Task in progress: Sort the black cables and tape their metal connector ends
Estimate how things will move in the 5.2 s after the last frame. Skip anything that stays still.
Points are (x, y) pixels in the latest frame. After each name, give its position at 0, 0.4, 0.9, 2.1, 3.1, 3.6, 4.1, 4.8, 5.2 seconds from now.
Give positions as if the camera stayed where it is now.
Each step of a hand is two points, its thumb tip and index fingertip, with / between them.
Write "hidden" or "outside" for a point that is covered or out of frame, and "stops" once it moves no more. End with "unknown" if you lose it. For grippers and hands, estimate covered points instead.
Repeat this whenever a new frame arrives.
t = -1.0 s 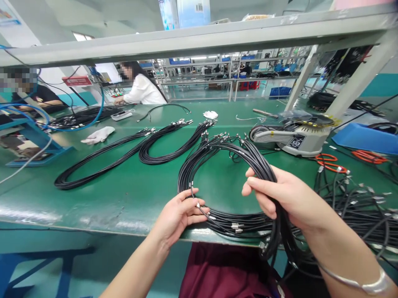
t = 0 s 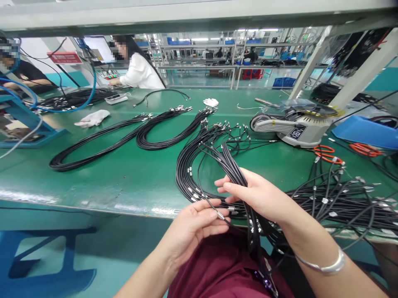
bundle of black cables: (241, 184) (238, 188) (236, 189) (237, 182) (221, 187) (223, 188) (226, 190) (224, 192) (222, 192)
single black cable: (213, 208) (209, 202) (209, 188) hidden hidden hidden hidden hidden hidden
left hand: (217, 210)/(220, 200) (215, 207)/(214, 194) (215, 188)/(217, 194) (175, 171)/(180, 170) (192, 178)/(199, 183) (189, 209)/(202, 199) (178, 179)/(181, 176) (194, 168)/(199, 166) (195, 167)/(197, 163)
right hand: (223, 183)/(224, 184) (221, 189)/(223, 191) (218, 193)/(222, 195) (219, 186)/(220, 187) (213, 195)/(210, 194) (210, 192)/(211, 194) (210, 191)/(212, 195) (209, 194)/(210, 195) (210, 195)/(210, 195)

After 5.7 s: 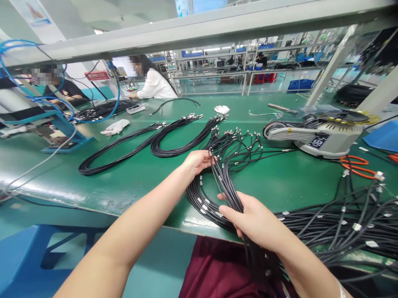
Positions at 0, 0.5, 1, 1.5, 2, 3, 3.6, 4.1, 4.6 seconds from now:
bundle of black cables: (235, 204) (249, 198) (245, 199) (243, 199) (241, 201) (247, 196) (246, 197) (243, 198) (236, 197)
single black cable: hidden hidden hidden hidden hidden hidden hidden (201, 183) (213, 197)
left hand: (213, 149)/(214, 151) (205, 203)/(211, 204) (208, 189)/(210, 195) (228, 208)/(229, 207) (209, 184)/(211, 183) (202, 195)/(207, 191) (198, 197)/(205, 195) (201, 180)/(202, 181) (203, 176)/(211, 181)
right hand: (222, 208)/(220, 205) (229, 201)/(230, 199) (231, 206)/(229, 203) (230, 206)/(232, 206) (229, 210)/(232, 209) (228, 201)/(232, 200) (229, 201)/(230, 200) (228, 202)/(227, 202) (222, 203)/(222, 201)

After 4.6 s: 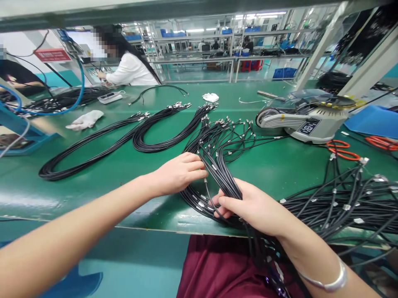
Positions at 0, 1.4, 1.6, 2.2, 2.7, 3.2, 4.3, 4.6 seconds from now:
bundle of black cables: (234, 192) (232, 193) (236, 193) (241, 191) (256, 189) (250, 192) (247, 191) (246, 193)
single black cable: (209, 195) (210, 205) (227, 214) hidden hidden hidden hidden hidden
single black cable: hidden hidden hidden hidden hidden hidden (210, 192) (215, 201)
left hand: (196, 172)/(205, 176) (221, 220)/(219, 215) (239, 227)/(239, 229) (255, 257)/(260, 260) (217, 218)/(223, 214) (220, 213)/(222, 215) (195, 191)/(198, 182) (209, 193)/(212, 189)
right hand: (220, 200)/(219, 198) (215, 203)/(221, 204) (214, 207)/(224, 199) (225, 199)/(229, 198) (234, 200)/(237, 194) (234, 210)/(235, 204) (235, 208)/(235, 202) (233, 207)/(234, 203)

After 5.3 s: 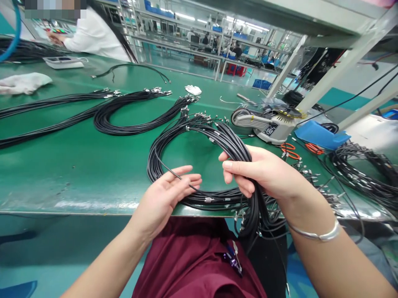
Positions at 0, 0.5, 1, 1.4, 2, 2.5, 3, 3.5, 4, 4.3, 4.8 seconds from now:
bundle of black cables: (246, 161) (246, 162) (227, 170) (202, 181) (208, 176) (202, 178) (206, 174) (204, 174) (204, 173) (206, 173) (207, 169)
single black cable: (183, 181) (204, 183) (180, 173) (182, 172) hidden hidden hidden hidden hidden hidden hidden
single black cable: hidden hidden hidden hidden hidden (182, 181) (184, 175) (182, 174) (184, 174) (184, 171) (181, 159)
left hand: (191, 179)/(192, 171) (236, 194)/(231, 183) (153, 158)/(151, 152) (174, 156)/(170, 150) (166, 192)/(172, 195) (176, 180)/(183, 181) (166, 160)/(172, 162) (162, 158)/(168, 160) (168, 159)/(174, 162) (167, 157)/(174, 158) (161, 141)/(165, 142)
right hand: (224, 165)/(222, 160) (226, 168)/(223, 162) (208, 177)/(207, 176) (184, 187)/(183, 182) (190, 185)/(191, 180) (186, 189)/(184, 184) (192, 183)/(193, 178) (191, 183)/(189, 176) (187, 180)/(188, 172) (189, 180)/(189, 172) (192, 176)/(187, 175)

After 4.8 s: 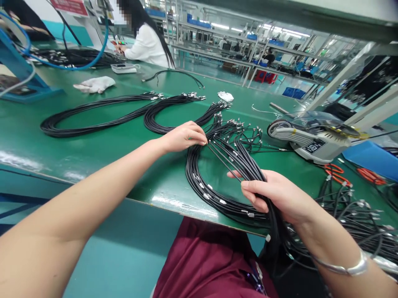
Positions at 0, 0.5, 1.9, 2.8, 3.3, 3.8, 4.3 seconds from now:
bundle of black cables: (258, 179) (251, 184) (276, 183) (253, 188) (246, 187) (252, 184) (265, 182)
single black cable: hidden hidden hidden (216, 180) (217, 181) (219, 171) hidden
left hand: (203, 142)/(205, 144) (211, 154)/(222, 151) (218, 200)/(225, 199) (206, 169)/(209, 171) (210, 160)/(214, 162) (205, 157)/(208, 157) (209, 162)/(216, 157)
right hand: (242, 184)/(233, 180) (234, 188)/(230, 188) (256, 184)/(248, 182) (239, 194)/(237, 191) (231, 194)/(226, 188) (235, 186)/(229, 187) (246, 184)/(240, 182)

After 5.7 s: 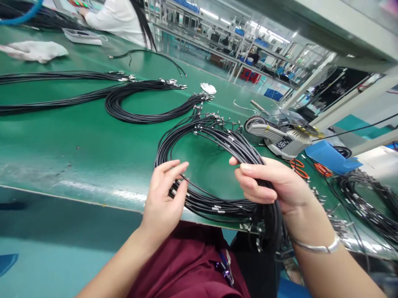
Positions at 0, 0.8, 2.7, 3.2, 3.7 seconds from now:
bundle of black cables: (261, 170) (262, 166) (273, 171) (278, 169) (300, 178)
single black cable: (190, 182) (165, 179) (179, 196) (214, 189) (219, 176)
left hand: (187, 181)/(187, 166) (167, 167)/(169, 160) (187, 190)/(186, 188) (258, 200)/(269, 208) (256, 182)/(256, 184)
right hand: (241, 168)/(231, 165) (249, 163)/(239, 146) (259, 163)/(244, 153) (270, 165)/(250, 160) (273, 173)/(269, 182)

